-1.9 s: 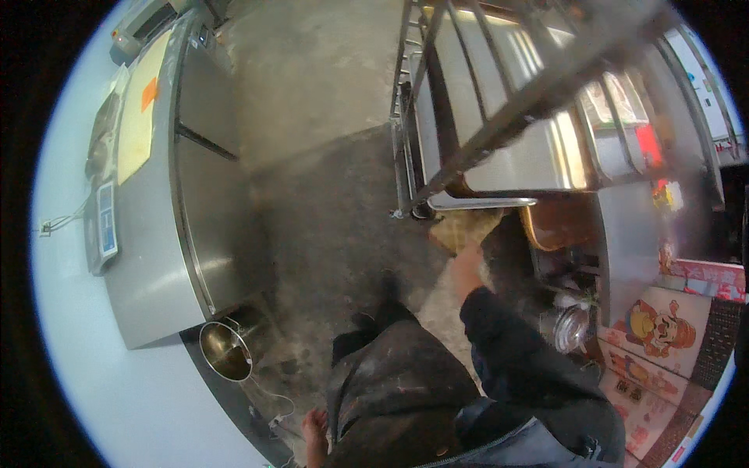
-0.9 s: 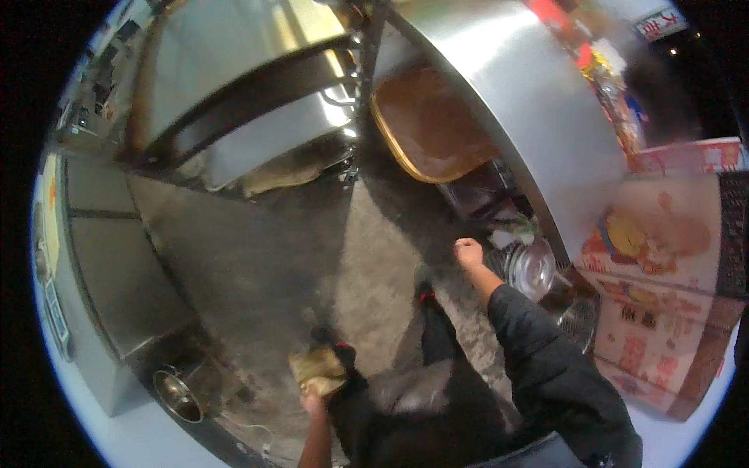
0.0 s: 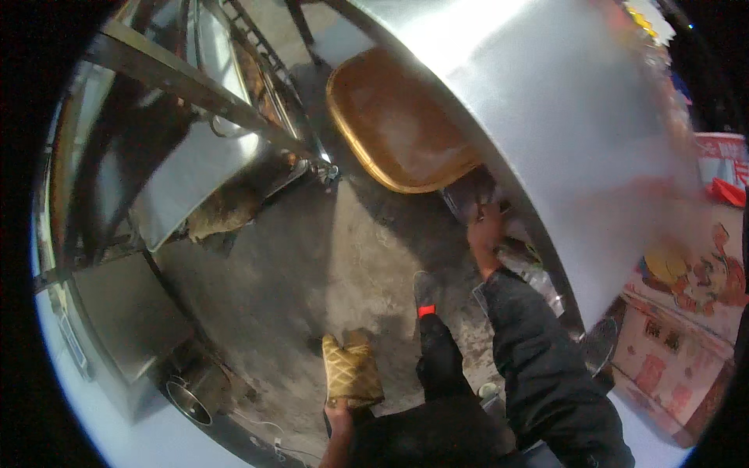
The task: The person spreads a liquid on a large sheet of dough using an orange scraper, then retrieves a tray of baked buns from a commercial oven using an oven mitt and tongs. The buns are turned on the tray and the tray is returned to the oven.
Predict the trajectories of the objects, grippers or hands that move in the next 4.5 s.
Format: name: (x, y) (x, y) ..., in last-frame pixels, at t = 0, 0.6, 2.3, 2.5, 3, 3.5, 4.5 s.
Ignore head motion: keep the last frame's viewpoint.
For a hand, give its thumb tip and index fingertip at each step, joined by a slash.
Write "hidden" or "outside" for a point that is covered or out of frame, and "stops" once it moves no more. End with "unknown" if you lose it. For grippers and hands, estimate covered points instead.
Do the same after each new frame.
yellow quilted oven mitt: (351, 371) (341, 241) (563, 257) (563, 257) (563, 257) (563, 257) hidden
metal tongs: hidden (594, 295) (623, 214) (623, 214) (623, 214) (623, 214) hidden
brown tray with gold rim: (398, 123) (398, 123) (441, 108) (353, 153) (330, 87) outside hidden
wheeled metal tray rack: (181, 146) (181, 146) outside (112, 130) (121, 125) (106, 90) (188, 8)
left hand: (341, 398)/(342, 393) (295, 336)/(294, 305) (57, 247)/(60, 235) (58, 318)/(61, 307) (64, 287)/(66, 280) (71, 251)/(72, 248) (94, 274)/(99, 268)
right hand: (471, 207)/(482, 205) (560, 422)/(562, 421) (417, 178)/(422, 178) (388, 186)/(391, 190) (358, 136)/(363, 136) (113, 63)/outside (244, 150)/(262, 144)

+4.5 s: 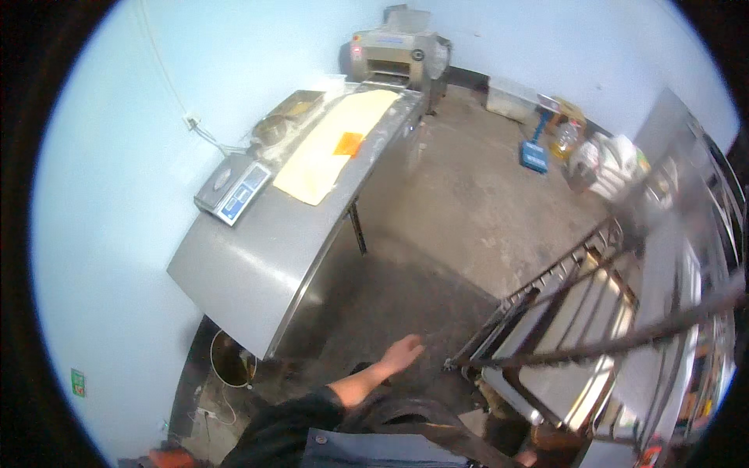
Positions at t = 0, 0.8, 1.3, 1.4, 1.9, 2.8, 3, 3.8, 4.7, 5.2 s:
orange plastic scraper: (349, 144) (349, 144) (341, 147) (346, 143) (377, 96) (340, 117) (340, 121) (295, 91) (376, 100) (315, 149)
left hand: (414, 351)/(409, 343) (307, 241)/(312, 244) (319, 242)/(322, 241) (320, 240)/(322, 239) (323, 240)/(325, 240) (378, 227)/(380, 225) (373, 223)/(374, 225) (305, 138)/(311, 143) (293, 179)/(295, 184) (312, 235)/(313, 241)
right hand: (524, 436)/(527, 439) (376, 174)/(380, 180) (350, 166)/(356, 171) (356, 163)/(362, 167) (386, 103)/(389, 105) (349, 144)/(348, 145) (344, 145)/(343, 150) (304, 100)/(300, 101) (383, 106)/(383, 102) (335, 175)/(327, 176)

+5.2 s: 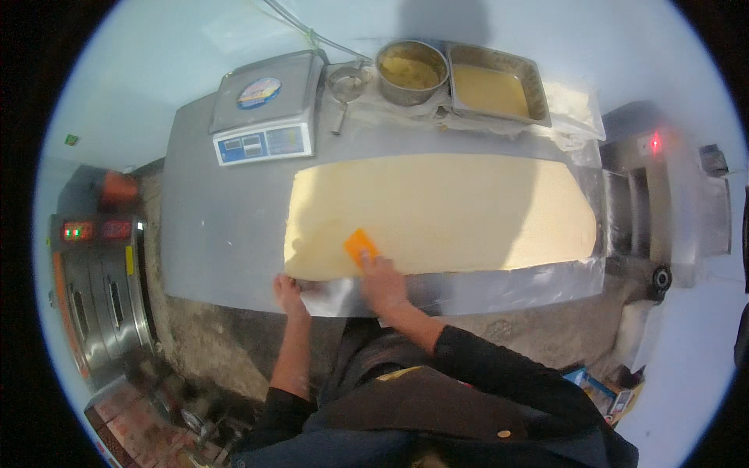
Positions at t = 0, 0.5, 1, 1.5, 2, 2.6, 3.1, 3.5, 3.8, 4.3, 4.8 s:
orange plastic scraper: (363, 249) (406, 219) (517, 93) (503, 133) (393, 161) (311, 266) (349, 244) (490, 135) (507, 85) (496, 124) (478, 174)
left hand: (283, 276)/(286, 274) (279, 272)/(289, 272) (283, 277)/(296, 272) (284, 276)/(298, 271) (294, 275)/(311, 275) (291, 280)/(324, 273) (288, 277)/(316, 271) (283, 280)/(309, 274) (280, 283)/(302, 276) (285, 277)/(306, 268) (286, 275)/(309, 265)
right hand: (371, 273)/(370, 253) (419, 216)/(403, 214) (524, 109)/(521, 98) (516, 144)/(511, 131) (402, 177)/(406, 165) (329, 278)/(322, 263) (354, 228)/(350, 230) (504, 123)/(490, 126) (519, 101)/(516, 91) (513, 135)/(505, 126) (474, 188)/(480, 175)

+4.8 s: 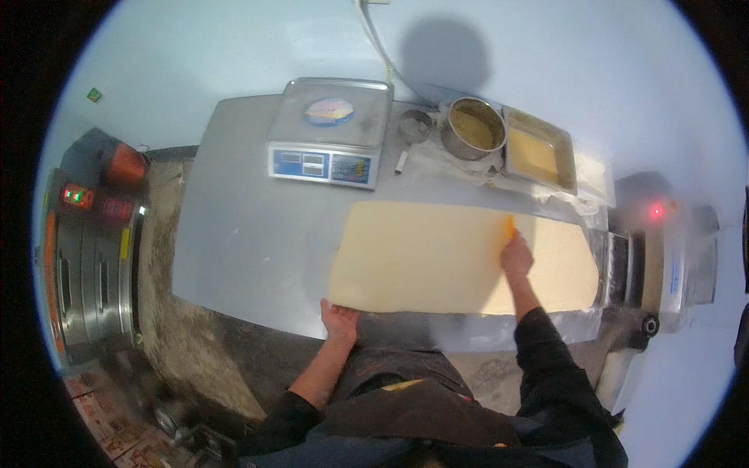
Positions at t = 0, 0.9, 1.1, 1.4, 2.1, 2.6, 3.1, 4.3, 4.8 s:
orange plastic scraper: (510, 230) (441, 240) (443, 247) (334, 295) (524, 211) (532, 184) (574, 248) (466, 269) (511, 266)
left hand: (319, 299)/(342, 292) (314, 305)/(345, 300) (318, 298)/(347, 295) (317, 299)/(343, 294) (313, 299)/(338, 296) (325, 306)/(348, 302) (326, 303)/(346, 296) (305, 338)/(330, 336) (308, 332)/(331, 332)
right hand: (506, 242)/(511, 231) (443, 257)/(444, 242) (446, 265)/(447, 248) (351, 309)/(349, 294) (538, 206)/(527, 202) (539, 193)/(536, 182) (572, 262)/(574, 254) (465, 288)/(470, 280) (514, 264)/(518, 264)

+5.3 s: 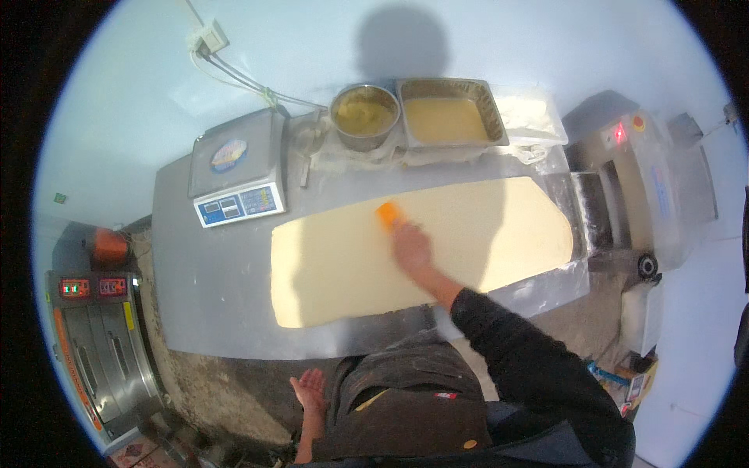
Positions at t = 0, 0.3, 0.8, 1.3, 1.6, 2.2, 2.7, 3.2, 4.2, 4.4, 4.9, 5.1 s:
orange plastic scraper: (391, 218) (329, 304) (482, 141) (469, 161) (509, 183) (555, 228) (550, 261) (542, 245) (403, 261) (512, 209) (528, 262) (472, 277)
left hand: (287, 377)/(308, 370) (288, 363)/(310, 357) (321, 329)/(335, 327) (335, 336)/(349, 335) (339, 328)/(353, 328) (344, 317)/(358, 320) (339, 317)/(356, 320) (337, 328)/(353, 329) (340, 337)/(358, 336) (339, 342)/(356, 339) (303, 340)/(308, 338) (283, 332)/(292, 332)
right hand: (400, 239)/(401, 234) (341, 300)/(341, 295) (487, 137)/(480, 132) (481, 172)/(473, 160) (523, 193)/(513, 183) (569, 237)/(564, 230) (558, 269)/(560, 265) (541, 259)/(544, 251) (427, 265)/(423, 259) (516, 226)/(515, 221) (527, 274)/(533, 262) (468, 294)/(477, 281)

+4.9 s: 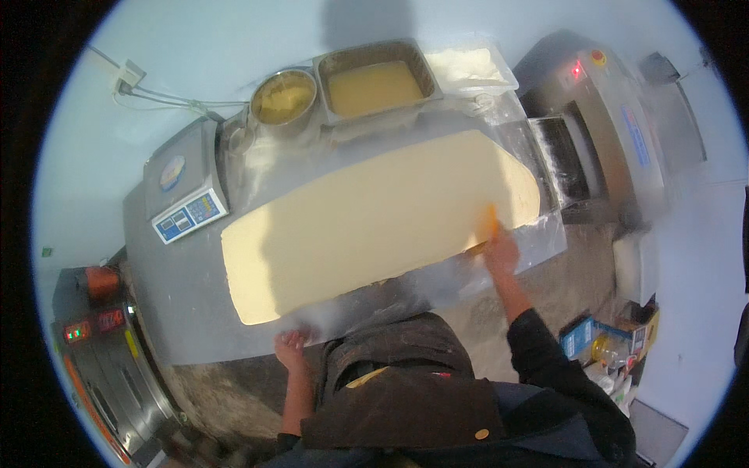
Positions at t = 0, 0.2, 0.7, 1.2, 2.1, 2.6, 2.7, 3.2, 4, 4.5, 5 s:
orange plastic scraper: (490, 222) (426, 247) (292, 291) (234, 341) (285, 290) (255, 340) (266, 310) (384, 79) (349, 168) (233, 244) (240, 302)
left hand: (274, 334)/(281, 331) (255, 330)/(266, 328) (241, 327)/(253, 324) (246, 366)/(254, 360) (259, 372)/(269, 365) (258, 368)/(267, 361) (258, 367)/(266, 360) (262, 332)/(275, 324) (265, 326)/(281, 316) (262, 361)/(270, 353) (262, 372)/(269, 366)
right hand: (490, 236)/(496, 222) (424, 266)/(433, 250) (297, 316)/(299, 296) (251, 353)/(248, 341) (292, 310)/(284, 288) (253, 335)/(254, 326) (266, 303)/(265, 297) (387, 84)/(389, 79) (361, 175)/(353, 166) (249, 242)/(241, 237) (254, 299)/(245, 293)

